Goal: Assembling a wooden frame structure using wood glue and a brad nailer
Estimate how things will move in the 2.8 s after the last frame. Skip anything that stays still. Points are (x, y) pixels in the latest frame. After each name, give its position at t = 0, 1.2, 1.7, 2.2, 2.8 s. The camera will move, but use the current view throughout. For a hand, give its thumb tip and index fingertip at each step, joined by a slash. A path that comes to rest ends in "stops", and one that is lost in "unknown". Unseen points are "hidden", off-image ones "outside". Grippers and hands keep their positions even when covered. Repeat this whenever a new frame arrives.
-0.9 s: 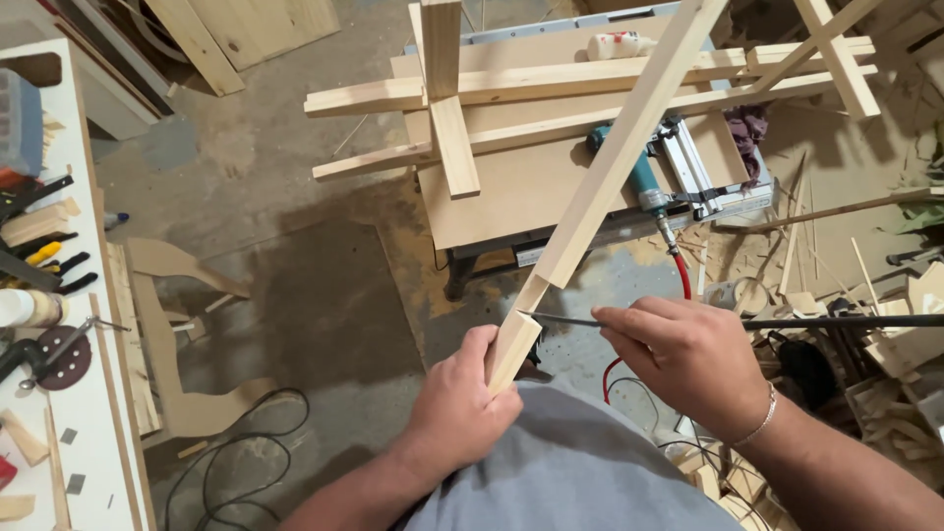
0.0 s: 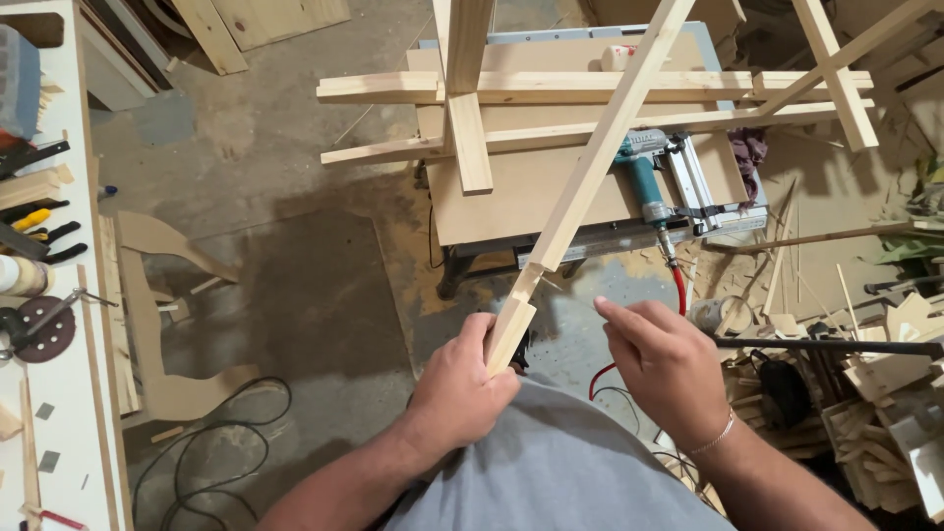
long notched wooden beam: (602, 150) (675, 144) (679, 142) (666, 145) (621, 126)
thin metal knife: (581, 298) (590, 288) (598, 275) (594, 282) hidden
left hand: (504, 375)/(498, 334) (499, 380)/(497, 332) (494, 377)/(495, 328) (503, 378)/(493, 327) (494, 368)/(478, 311)
right hand: (616, 326)/(600, 306) (604, 281)/(644, 286) (617, 261)/(657, 259) (679, 281)/(613, 266) (877, 254)/(866, 282)

